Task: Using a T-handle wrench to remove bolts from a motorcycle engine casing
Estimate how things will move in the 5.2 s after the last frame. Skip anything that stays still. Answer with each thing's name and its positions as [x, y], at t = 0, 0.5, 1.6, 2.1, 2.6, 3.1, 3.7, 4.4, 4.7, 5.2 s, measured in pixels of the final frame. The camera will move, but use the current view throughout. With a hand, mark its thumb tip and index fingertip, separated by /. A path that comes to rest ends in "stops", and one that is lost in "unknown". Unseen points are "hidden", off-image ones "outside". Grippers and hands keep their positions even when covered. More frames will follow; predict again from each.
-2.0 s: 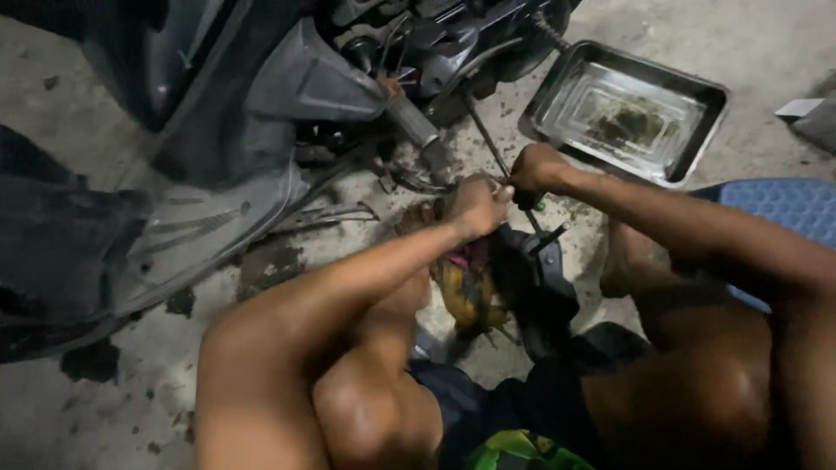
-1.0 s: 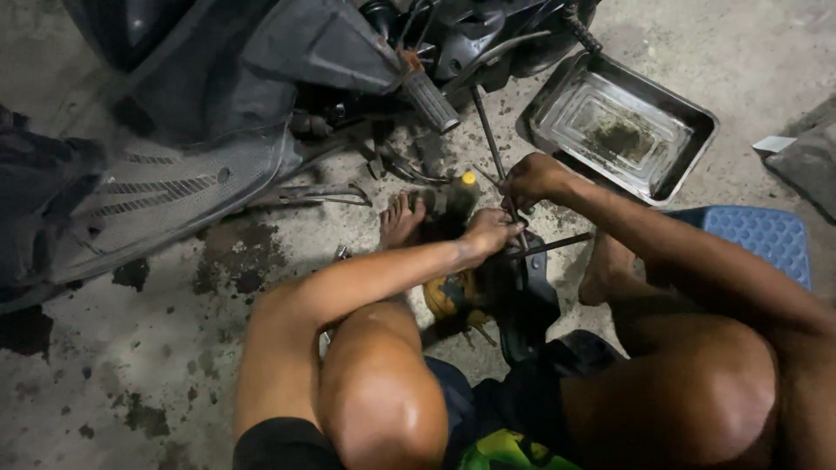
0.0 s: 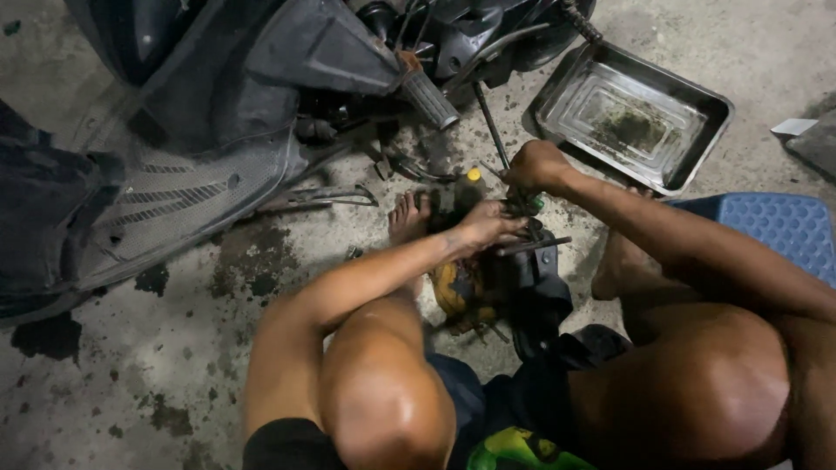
right hand: [501, 184]/[512, 184] [505, 173]/[509, 178] [508, 178]/[528, 193] [503, 184]/[525, 194] [504, 185]/[523, 179] [520, 181]/[535, 191] [501, 180]/[524, 181] [509, 179]/[524, 179] [500, 175]/[518, 181] [501, 169]/[519, 169]

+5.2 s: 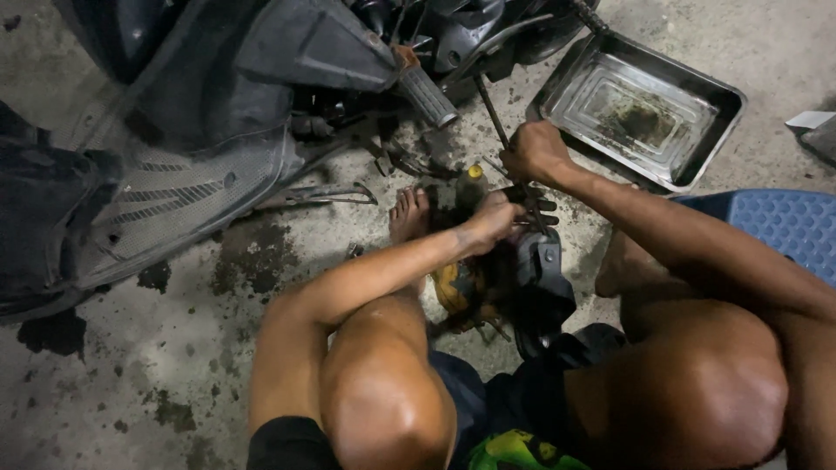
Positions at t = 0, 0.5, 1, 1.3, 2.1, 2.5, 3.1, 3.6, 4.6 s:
left hand: [528, 211]/[529, 215] [526, 212]/[533, 197] [522, 210]/[525, 198] [528, 205]/[526, 200] [529, 208]/[528, 199] [530, 207]/[525, 200] stops

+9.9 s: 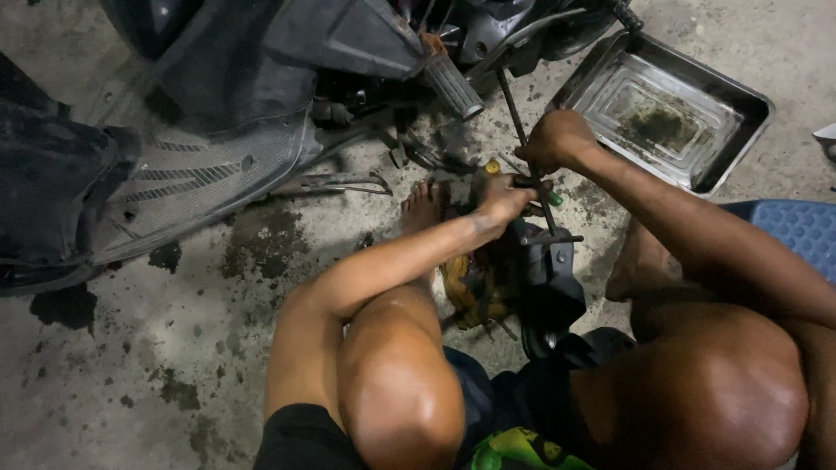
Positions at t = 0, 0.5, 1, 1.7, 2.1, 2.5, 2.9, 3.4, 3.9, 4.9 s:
right hand: [512, 147]/[539, 146] [525, 145]/[532, 153] [518, 158]/[532, 167] [517, 156]/[538, 158] [516, 153]/[532, 156] [514, 145]/[535, 162] [505, 148]/[531, 159] [513, 157]/[529, 156] [508, 151]/[531, 157] [519, 147]/[529, 147]

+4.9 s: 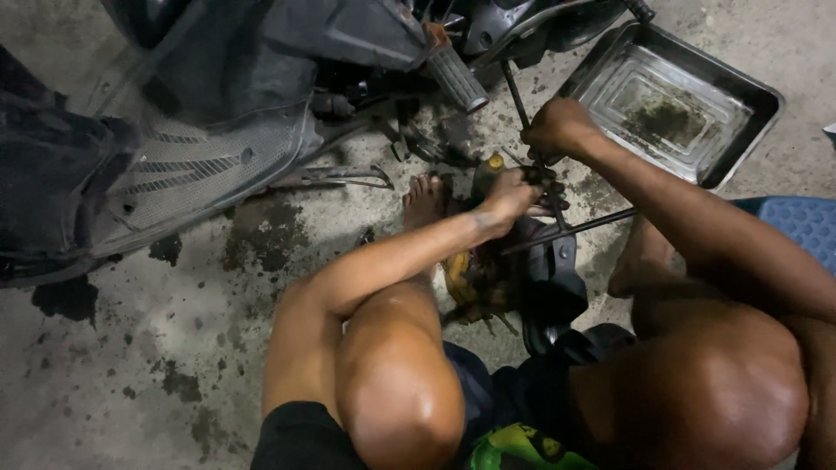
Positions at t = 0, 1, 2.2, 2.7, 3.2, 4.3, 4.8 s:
left hand: [548, 189]/[549, 179] [543, 194]/[544, 182] [557, 193]/[559, 191] [577, 219]/[574, 219] [588, 221]/[570, 215] [584, 220]/[557, 212] [562, 191]/[560, 189]

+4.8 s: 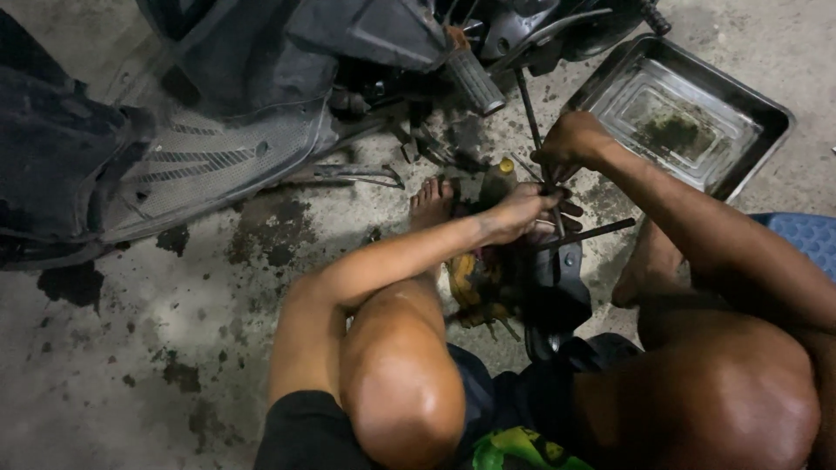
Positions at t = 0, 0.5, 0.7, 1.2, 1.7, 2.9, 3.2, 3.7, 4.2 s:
left hand: [567, 196]/[565, 195] [562, 194]/[562, 193] [563, 194]/[563, 194] [561, 194]/[562, 198] [562, 191]/[559, 197] [567, 187]/[560, 196] [539, 159]/[536, 159] [471, 107]/[466, 107] [477, 97]/[477, 95]
right hand: [532, 151]/[550, 152] [530, 149]/[546, 150] [533, 150]/[547, 152] [579, 247]/[594, 237] [571, 230]/[588, 243] [556, 226]/[591, 241] [566, 233]/[584, 238] [558, 225]/[598, 237] [564, 228]/[597, 238]

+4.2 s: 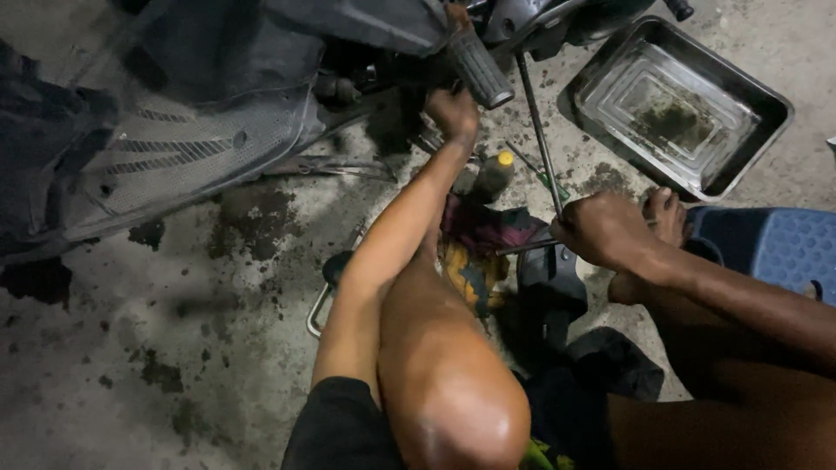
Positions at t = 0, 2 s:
T-handle wrench: [546, 161] [531, 193]
plastic bottle with yellow cap: [494, 178] [558, 194]
left hand: [466, 82]/[466, 80] [539, 150]/[542, 155]
right hand: [555, 224]/[588, 234] [651, 183]/[657, 175]

